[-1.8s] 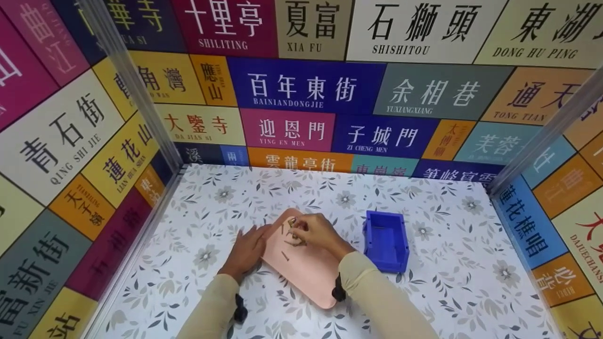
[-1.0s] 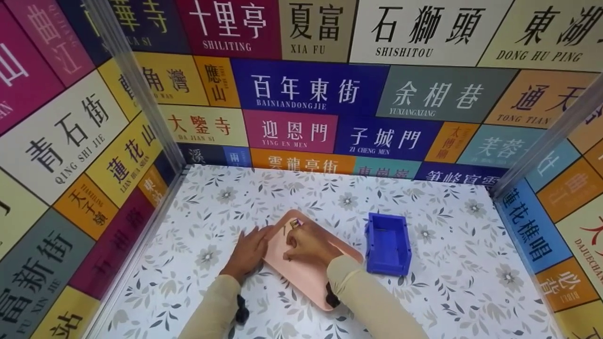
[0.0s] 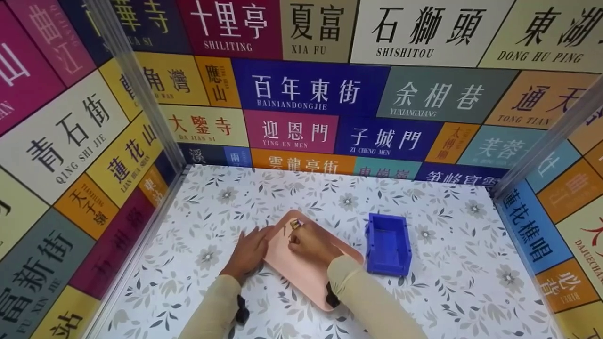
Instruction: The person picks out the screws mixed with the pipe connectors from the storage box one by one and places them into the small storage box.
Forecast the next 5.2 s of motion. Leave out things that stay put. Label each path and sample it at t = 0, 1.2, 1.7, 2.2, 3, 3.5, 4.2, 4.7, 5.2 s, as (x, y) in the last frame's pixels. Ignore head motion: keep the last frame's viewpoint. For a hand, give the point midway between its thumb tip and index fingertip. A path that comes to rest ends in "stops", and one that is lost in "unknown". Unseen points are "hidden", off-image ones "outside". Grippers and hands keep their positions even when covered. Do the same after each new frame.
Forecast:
small dark screw: (289, 245) (290, 242) (290, 240) (292, 236) (301, 230) (309, 227) (331, 220) (347, 220) (363, 219)
right hand: (296, 238) (299, 237) (298, 235) (298, 231) (309, 226) (316, 223) (336, 218) (352, 219) (369, 219)

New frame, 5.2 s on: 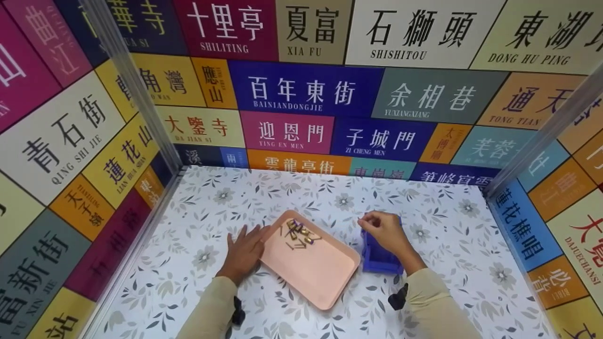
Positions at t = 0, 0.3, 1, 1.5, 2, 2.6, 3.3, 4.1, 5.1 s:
small dark screw: (359, 218) (368, 220) (382, 227) (383, 228) hidden hidden hidden hidden hidden
right hand: (365, 218) (374, 219) (389, 224) (390, 225) (390, 226) (390, 226) (389, 225) (374, 224) (338, 221)

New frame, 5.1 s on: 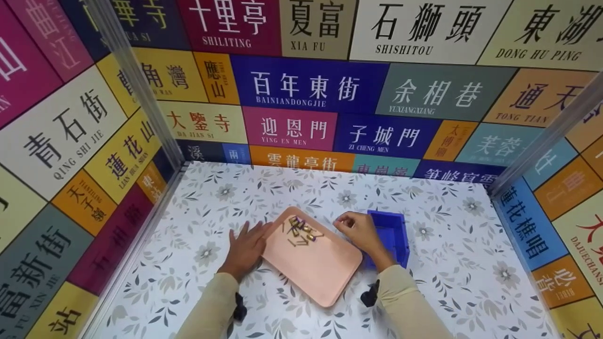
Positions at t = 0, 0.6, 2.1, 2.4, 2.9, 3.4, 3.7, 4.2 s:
right hand: (340, 219) (323, 219) (300, 231) (299, 235) (300, 235) (302, 234) (303, 233) (308, 229)

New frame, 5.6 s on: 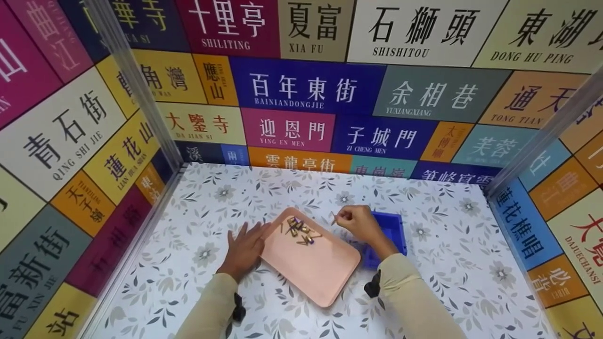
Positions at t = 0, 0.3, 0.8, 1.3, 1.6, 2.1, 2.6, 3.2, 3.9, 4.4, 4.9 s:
small dark screw: (334, 220) (349, 218) (373, 222) (381, 227) (382, 227) hidden hidden hidden hidden hidden hidden
right hand: (342, 215) (355, 213) (380, 218) (388, 223) (389, 224) (389, 224) (389, 225) (389, 225) (387, 224) (375, 223) (360, 222)

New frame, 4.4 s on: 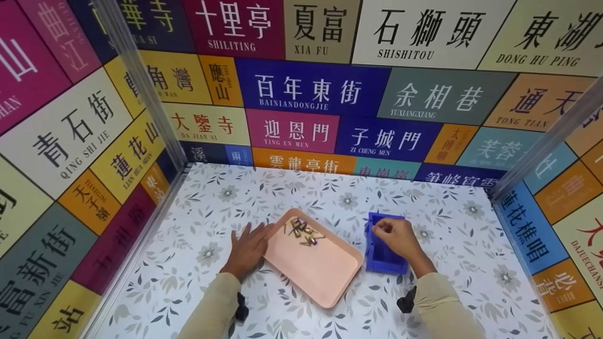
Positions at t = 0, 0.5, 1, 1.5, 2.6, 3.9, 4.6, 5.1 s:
right hand: (379, 225) (364, 224) (348, 226) (330, 229) (315, 232) (308, 237) stops

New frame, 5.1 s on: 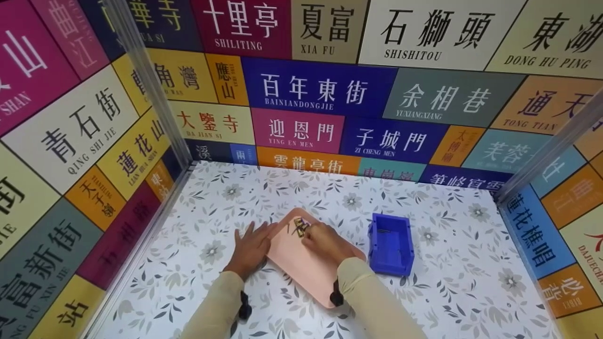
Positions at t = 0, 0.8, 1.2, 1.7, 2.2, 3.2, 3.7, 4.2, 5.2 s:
small dark screw: hidden hidden (306, 231) (313, 226) (322, 222) (354, 220) (378, 220) (389, 224) hidden
right hand: (313, 236) (311, 233) (313, 230) (318, 226) (329, 222) (361, 217) (385, 217) (398, 220) (398, 221)

